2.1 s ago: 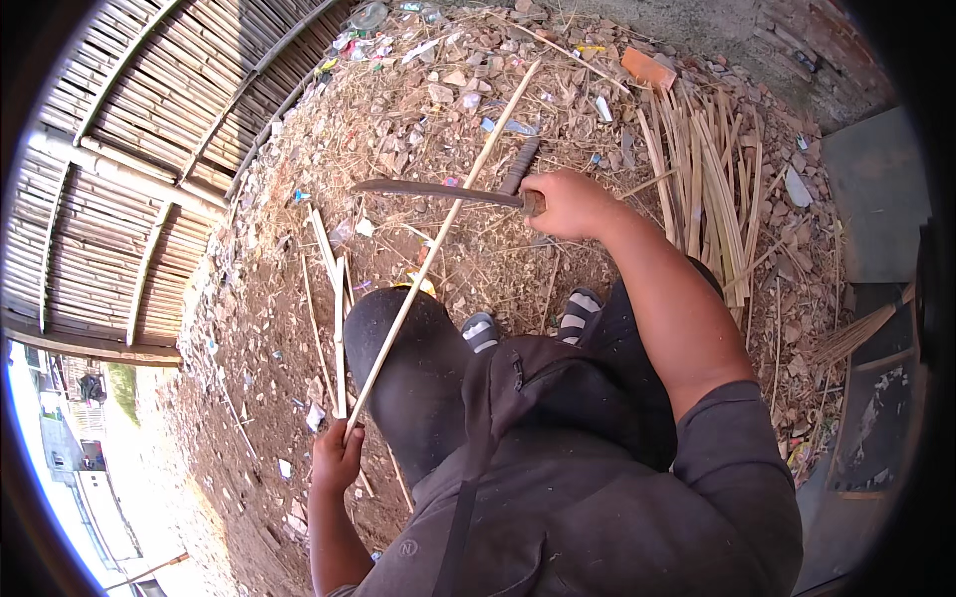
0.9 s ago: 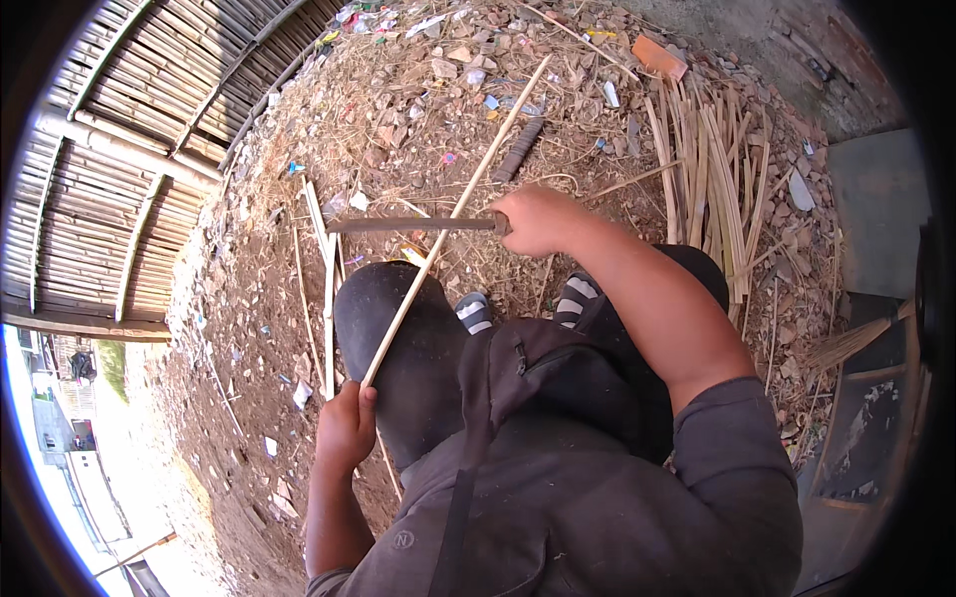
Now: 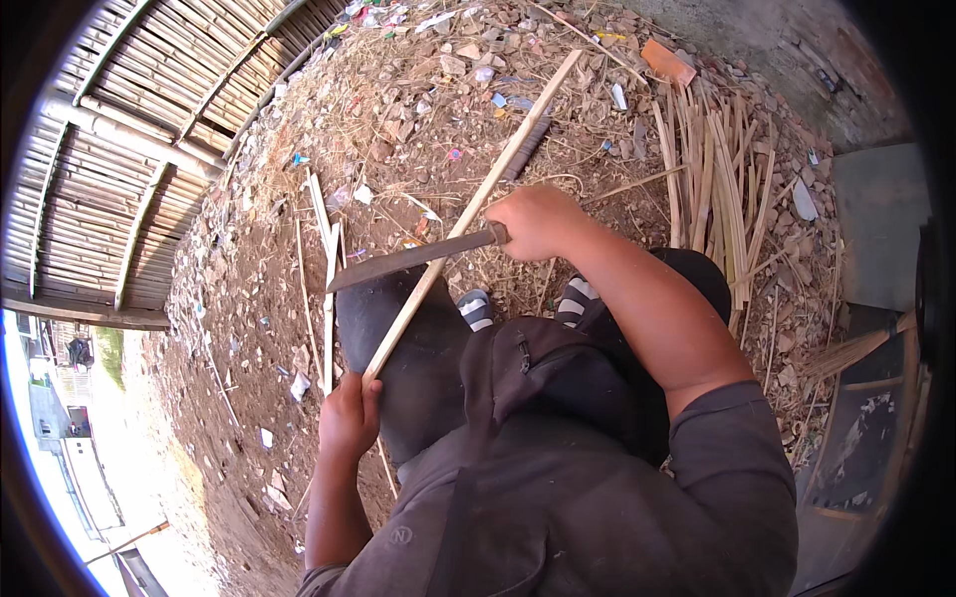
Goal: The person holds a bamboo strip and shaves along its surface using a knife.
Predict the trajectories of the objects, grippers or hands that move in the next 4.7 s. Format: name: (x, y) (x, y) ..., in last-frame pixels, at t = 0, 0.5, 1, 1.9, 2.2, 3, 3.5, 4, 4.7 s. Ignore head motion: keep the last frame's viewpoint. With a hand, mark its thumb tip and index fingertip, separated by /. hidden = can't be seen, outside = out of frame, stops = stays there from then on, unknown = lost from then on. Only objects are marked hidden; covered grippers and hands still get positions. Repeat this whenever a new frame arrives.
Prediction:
long bamboo strip: (459, 230) (454, 220) (454, 225) (452, 210) (442, 201) (448, 199) (462, 220) (476, 221) (476, 201)
long knife with wooden handle: (435, 251) (478, 163) (480, 172) (449, 184) (488, 139) (457, 186) (493, 118) (506, 89) (471, 215)
left hand: (376, 381)/(362, 389) (377, 371)/(363, 384) (378, 374)/(362, 385) (373, 371)/(363, 381) (367, 369)/(361, 383) (367, 377)/(357, 389) (382, 384)/(358, 381) (357, 431)/(343, 442) (374, 389)/(363, 408)
right hand: (517, 242)/(509, 231) (538, 206)/(533, 199) (542, 206)/(538, 198) (517, 220)/(514, 211) (545, 183)/(543, 176) (523, 222)/(525, 196) (502, 190)/(491, 172) (532, 161)/(539, 138) (541, 236)/(554, 211)

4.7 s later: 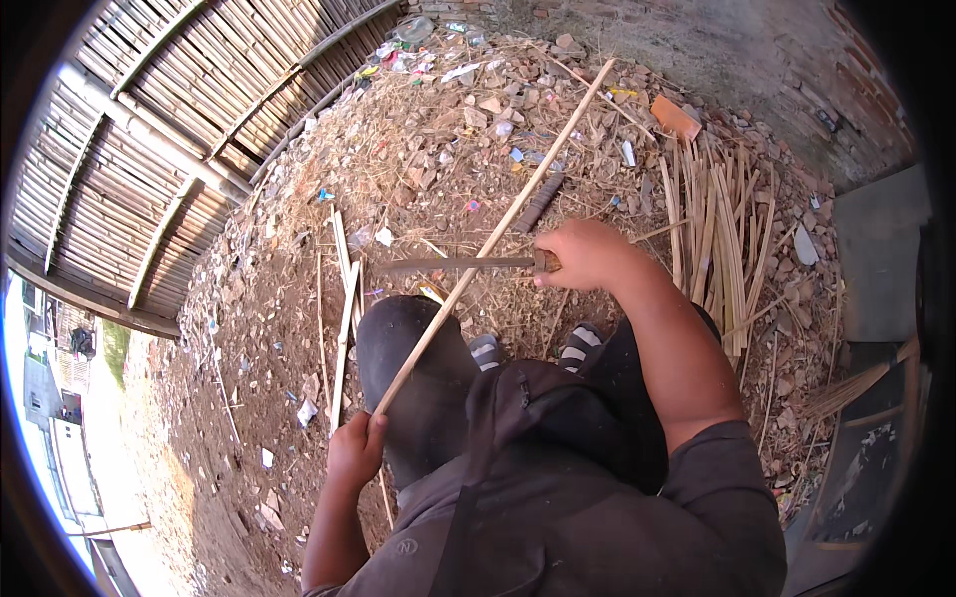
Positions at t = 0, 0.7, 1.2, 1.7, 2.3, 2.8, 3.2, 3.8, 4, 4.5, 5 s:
long bamboo strip: (485, 249) (478, 251) (482, 262) (473, 257) (477, 260) (476, 261) (462, 253) (462, 255) (455, 245) (466, 249) (472, 253)
long knife with wooden handle: (480, 263) (479, 230) (462, 268) (457, 262) (493, 198) (457, 268) (477, 221) (450, 280) (483, 203) (486, 208) (451, 284)
left hand: (382, 417)/(369, 434) (390, 412)/(376, 430) (389, 401)/(373, 418) (389, 406)/(373, 425) (392, 401)/(375, 419) (390, 403)/(372, 420) (387, 403)/(373, 422) (376, 402)/(369, 420) (377, 396)/(372, 416) (381, 401)/(368, 418) (384, 402)/(368, 420)
right hand: (542, 283)/(555, 261) (542, 260)/(541, 246) (532, 286)/(530, 273) (529, 280)/(526, 265) (546, 242)/(544, 230) (522, 284)/(524, 274) (542, 260)/(541, 248) (521, 286)/(520, 264) (536, 256)/(532, 232) (537, 252)/(541, 240) (523, 294)/(524, 280)

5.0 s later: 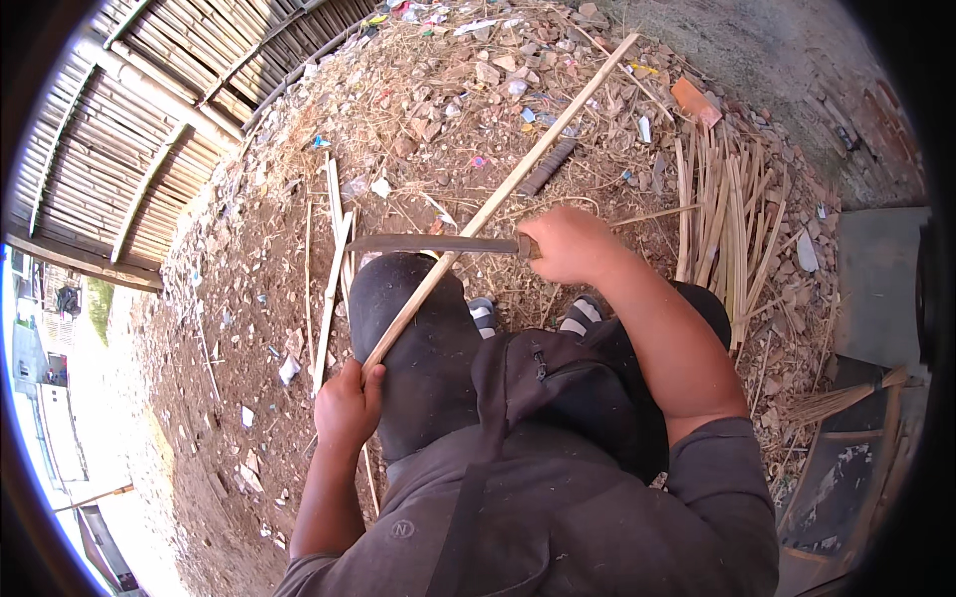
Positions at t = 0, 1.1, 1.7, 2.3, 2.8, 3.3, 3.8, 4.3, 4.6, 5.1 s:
long bamboo strip: (487, 212) (483, 209) (490, 203) (500, 190) (486, 193) (520, 187) (491, 193) (495, 205) stops
long knife with wooden handle: (462, 243) (483, 203) (454, 247) (492, 198) (527, 141) (534, 152) (489, 179) (486, 194) (479, 206) (501, 175)
left hand: (379, 367)/(360, 385) (381, 361)/(361, 378) (379, 366)/(360, 382) (382, 360)/(364, 378) (361, 351)/(347, 369) (399, 357)/(379, 371) (372, 357)/(357, 374) stops
right hand: (538, 262)/(539, 247) (552, 234)/(552, 222) (530, 257)/(532, 232) (554, 244)/(558, 224) (550, 206)/(570, 184) (567, 214)/(583, 196) (554, 227)/(550, 212) (548, 232)/(546, 222) (549, 240)/(552, 226) (562, 221)/(560, 210)

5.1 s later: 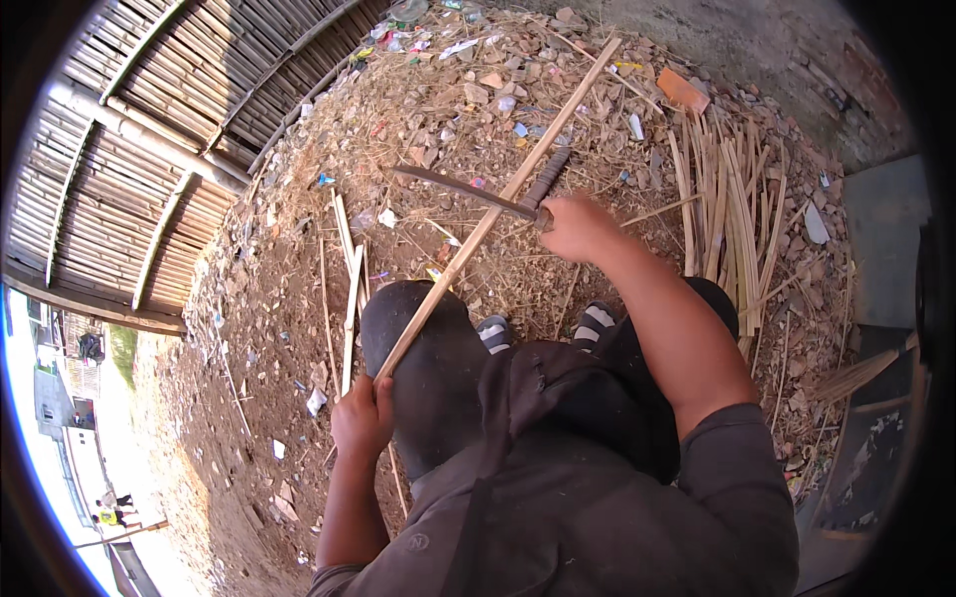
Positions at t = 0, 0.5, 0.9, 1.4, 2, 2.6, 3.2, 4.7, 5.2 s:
long bamboo strip: (487, 221) (481, 215) (483, 212) (485, 209) (488, 235) (453, 226) (471, 241) (477, 261) (481, 253)
long knife with wooden handle: (488, 197) (463, 222) (502, 171) (507, 172) (479, 224) (481, 217) (464, 231) (481, 210) (498, 197)
left hand: (386, 381)/(372, 399) (385, 380)/(370, 397) (383, 376)/(370, 397) (384, 377)/(368, 394) (356, 413)/(343, 429) (374, 439)/(373, 458) (384, 425)/(375, 438) (386, 410)/(373, 421) (386, 408)/(373, 415)
right hand: (553, 233)/(550, 223) (532, 253)/(532, 241) (553, 223)/(554, 211) (565, 220)/(564, 211) (553, 246)/(550, 234) (551, 243)/(551, 226) (533, 253)/(533, 245) (546, 251)/(546, 239) (560, 232)/(557, 222)

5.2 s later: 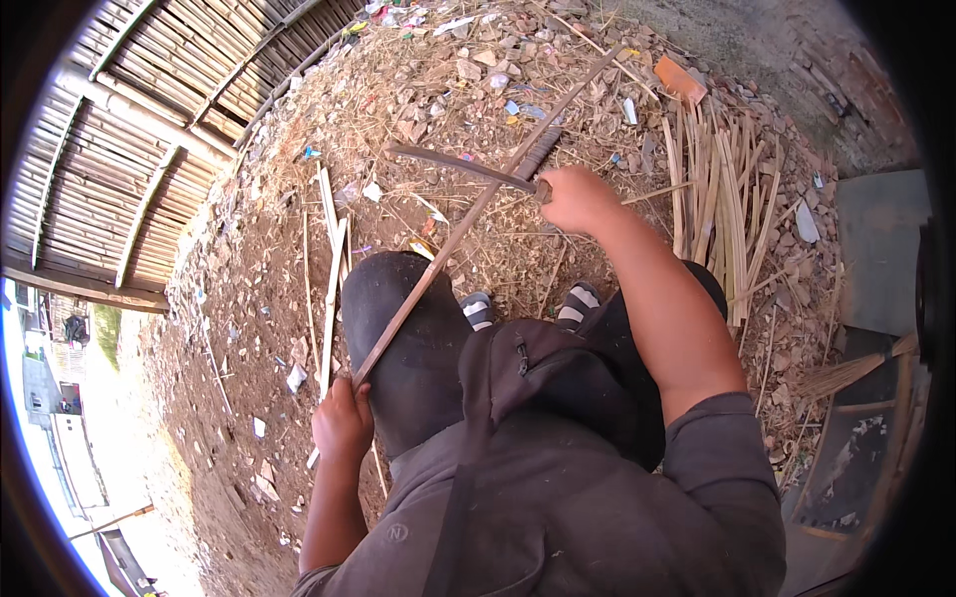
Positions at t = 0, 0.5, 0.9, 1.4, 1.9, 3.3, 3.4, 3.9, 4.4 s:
long bamboo strip: (465, 227) (465, 222) (467, 221) (465, 222) (460, 230) (462, 223) (455, 225) (440, 214) (427, 239)
long knife with wooden handle: (484, 170) (487, 163) (512, 144) (478, 161) (460, 203) (528, 136) (466, 194) (512, 141) (567, 121)
left hand: (364, 384)/(351, 392) (361, 383)/(349, 387) (362, 382)/(349, 385) (359, 382)/(348, 387) (348, 391)/(338, 404) (319, 396)/(309, 410) (318, 403)/(310, 417) (311, 402)/(304, 415) (298, 414)/(291, 427)
right hand: (547, 208)/(544, 197) (552, 201)/(549, 190) (564, 189)/(562, 181) (545, 201)/(547, 189) (546, 207)/(540, 194) (584, 184)/(583, 174) (552, 204)/(545, 195) (568, 199)/(564, 192) (589, 172)/(588, 162)

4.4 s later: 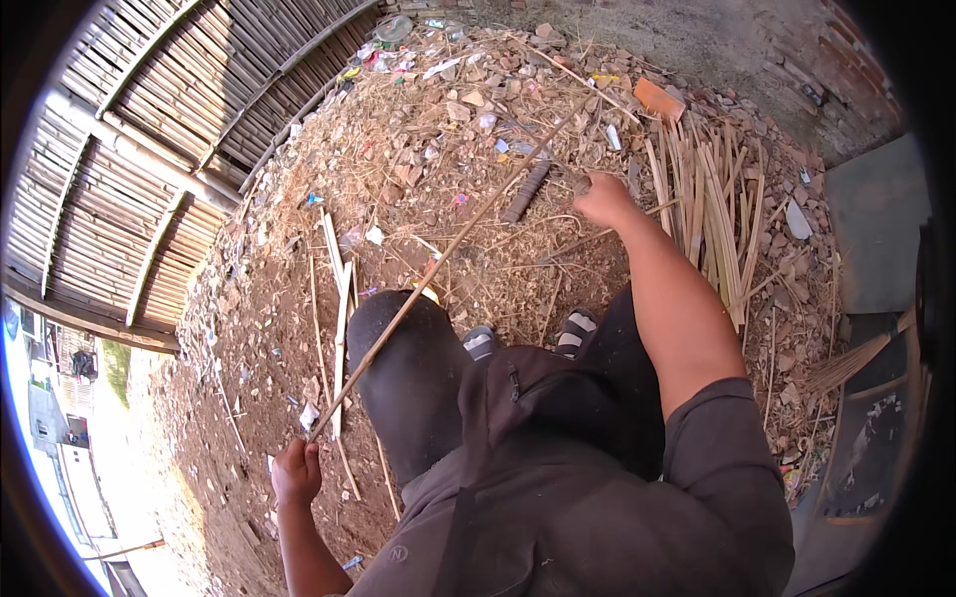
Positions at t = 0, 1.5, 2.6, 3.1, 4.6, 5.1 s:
long bamboo strip: (429, 276) (475, 267) (456, 249) (451, 247) (434, 243) (435, 242)
long knife with wooden handle: (550, 154) (573, 119) (463, 215) (462, 216) (509, 177) (489, 189)
left hand: (313, 444)/(306, 457) (327, 456)/(315, 457) (363, 426)/(357, 442) stops
right hand: (575, 201)/(573, 191) (548, 172)/(549, 171) (525, 232)/(525, 207) (520, 243)/(533, 227) (532, 205)/(521, 219) (557, 199)/(556, 186)

